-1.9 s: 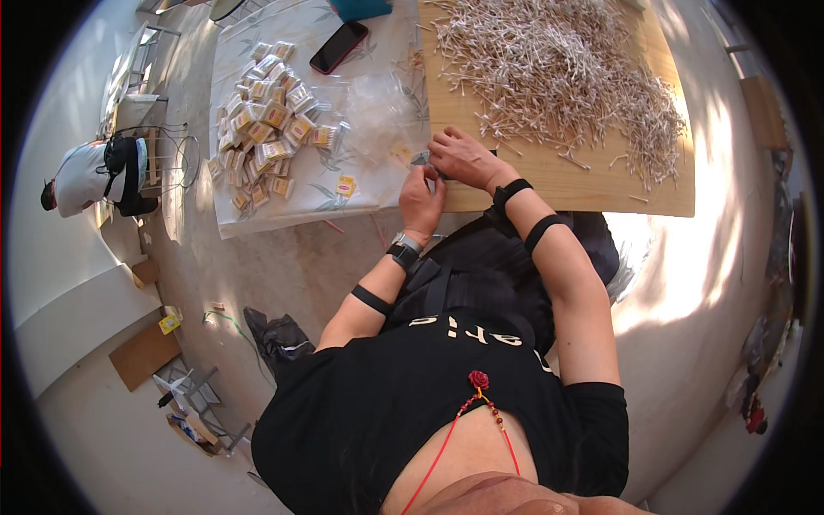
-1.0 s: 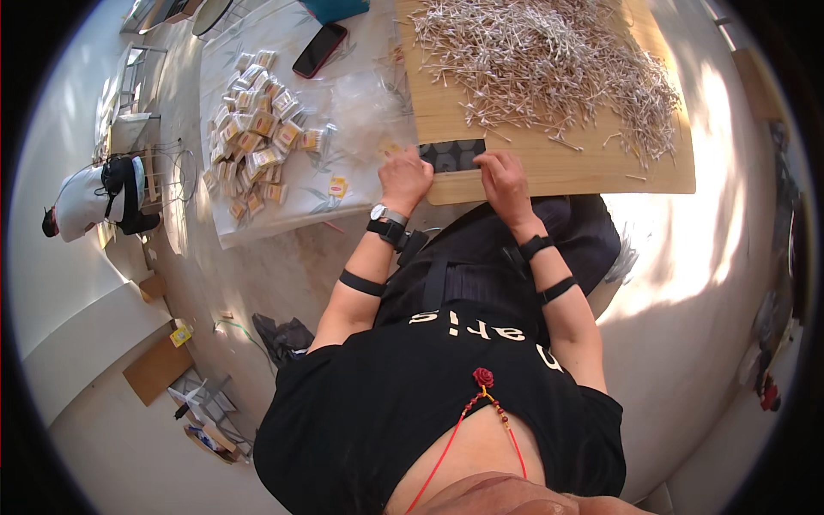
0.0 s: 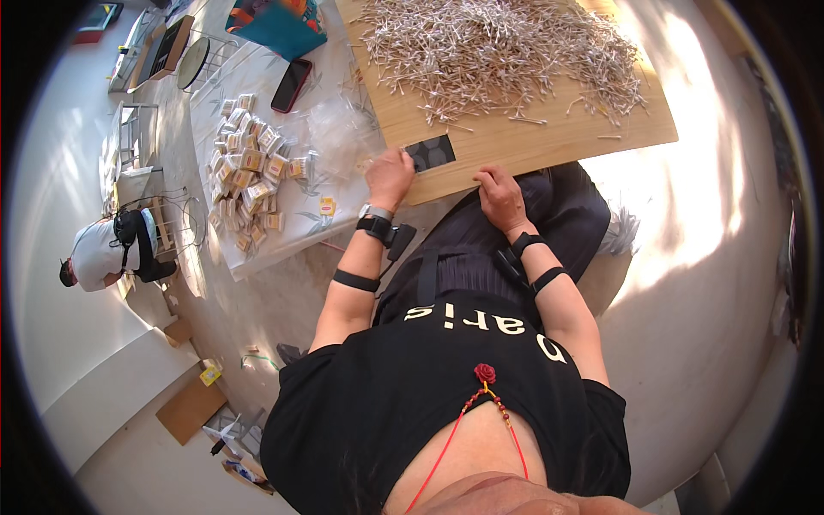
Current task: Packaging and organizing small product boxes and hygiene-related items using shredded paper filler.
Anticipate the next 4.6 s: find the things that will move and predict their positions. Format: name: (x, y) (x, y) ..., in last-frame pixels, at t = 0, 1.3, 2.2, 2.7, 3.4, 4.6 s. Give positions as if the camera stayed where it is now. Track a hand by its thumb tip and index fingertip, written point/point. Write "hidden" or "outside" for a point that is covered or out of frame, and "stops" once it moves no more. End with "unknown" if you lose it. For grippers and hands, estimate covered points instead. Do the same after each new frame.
left hand: (407, 159)/(399, 161) (463, 175)/(458, 142) (440, 188)/(441, 155) (413, 190)/(412, 159) (450, 184)/(446, 147) (477, 200)/(481, 188)
right hand: (483, 186)/(478, 177) (492, 187)/(488, 181) (510, 186)/(506, 179) (504, 186)/(501, 180) (502, 184)/(498, 179) (483, 171)/(481, 155)

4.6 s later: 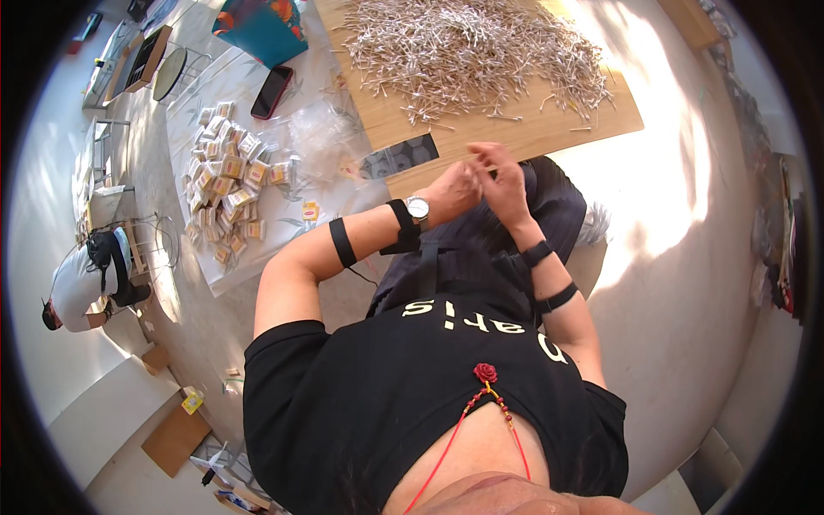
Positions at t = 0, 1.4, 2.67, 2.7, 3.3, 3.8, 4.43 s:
left hand: (462, 195)/(465, 184) (479, 196)/(480, 190) (424, 143)/(418, 145) (425, 141)/(419, 143) (436, 152)/(431, 150) (448, 135)/(443, 130) (436, 147)/(437, 140)
right hand: (472, 163)/(470, 148) (448, 219)/(442, 206) (459, 167)/(461, 160) (459, 167)/(461, 160) (458, 166)/(462, 160) (460, 124)/(461, 119) (470, 145)/(468, 143)

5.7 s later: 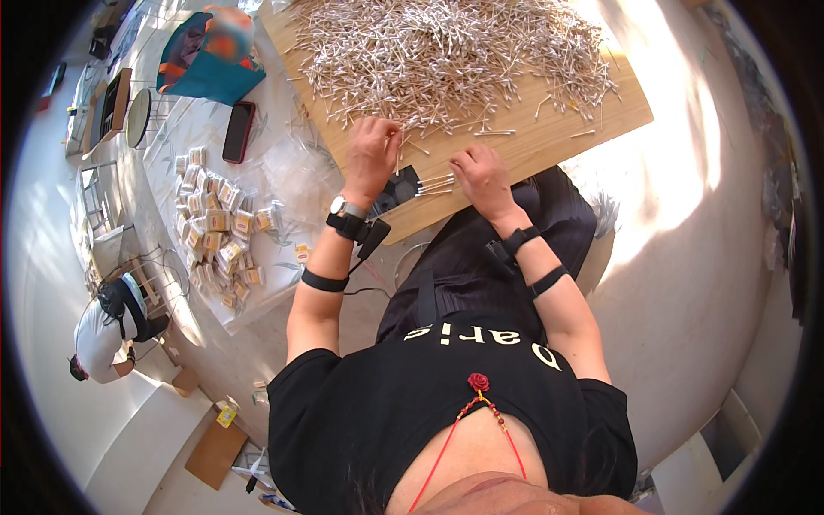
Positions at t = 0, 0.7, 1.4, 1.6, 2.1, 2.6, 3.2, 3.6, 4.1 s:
left hand: (402, 137)/(399, 134) (395, 149)/(390, 147) (421, 166)/(421, 162) (422, 168)/(422, 164) (428, 171)/(429, 168) (432, 180)/(435, 174) (430, 181)/(433, 177) (389, 159)/(380, 156) (399, 151)/(393, 151)
right hand: (453, 168)/(455, 162) (460, 160)/(462, 158) (495, 153)/(496, 145) (515, 148)/(519, 133) (513, 141)/(516, 130) (514, 142)/(518, 136) (496, 158)/(499, 152) (455, 168)/(455, 163) (455, 169)/(454, 163)

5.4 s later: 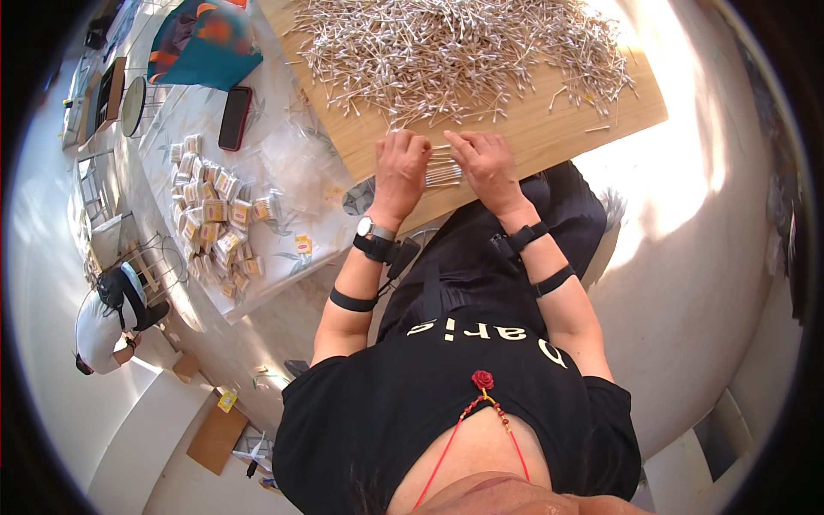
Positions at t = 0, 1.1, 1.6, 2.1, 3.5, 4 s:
left hand: (426, 151)/(424, 147) (427, 125)/(418, 127) (401, 126)/(397, 126) (371, 118)/(369, 111) (419, 141)/(420, 137) (428, 176)/(415, 147)
right hand: (457, 153)/(452, 141) (499, 114)/(492, 106) (494, 114)/(491, 108) (440, 129)/(441, 124) (446, 145)/(442, 142) (476, 173)/(479, 154)

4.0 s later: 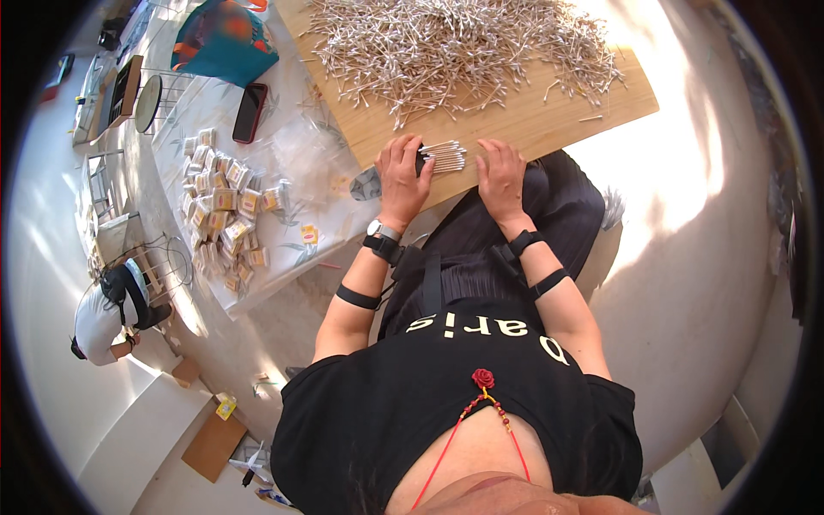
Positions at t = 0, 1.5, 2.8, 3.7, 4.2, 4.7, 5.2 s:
left hand: (432, 164)/(420, 137) (450, 164)/(445, 137) (442, 175)/(416, 137) (439, 172)/(415, 137) (442, 170)/(429, 138) (440, 173)/(425, 139) (322, 233)/(303, 229)
right hand: (478, 162)/(480, 143) (485, 178)/(493, 153) unknown

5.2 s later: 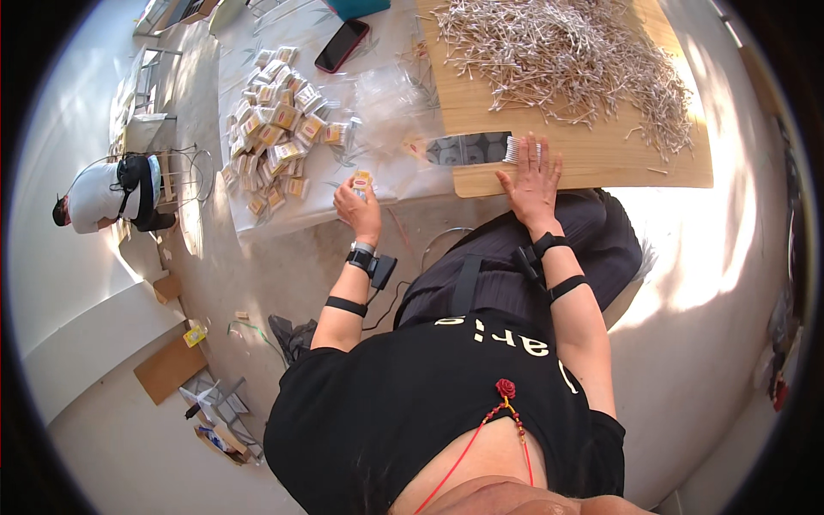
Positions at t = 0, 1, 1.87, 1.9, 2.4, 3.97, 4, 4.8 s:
small yellow paper label: (362, 182) (375, 153) (506, 134) (506, 134) (509, 141) (513, 148) stops
left hand: (370, 187)/(352, 176) (365, 152)/(362, 147) (502, 131)/(505, 120) (501, 130)/(505, 119) (503, 140)/(501, 134) (496, 160)/(500, 132) (496, 164)/(499, 135) (514, 174)/(496, 129)

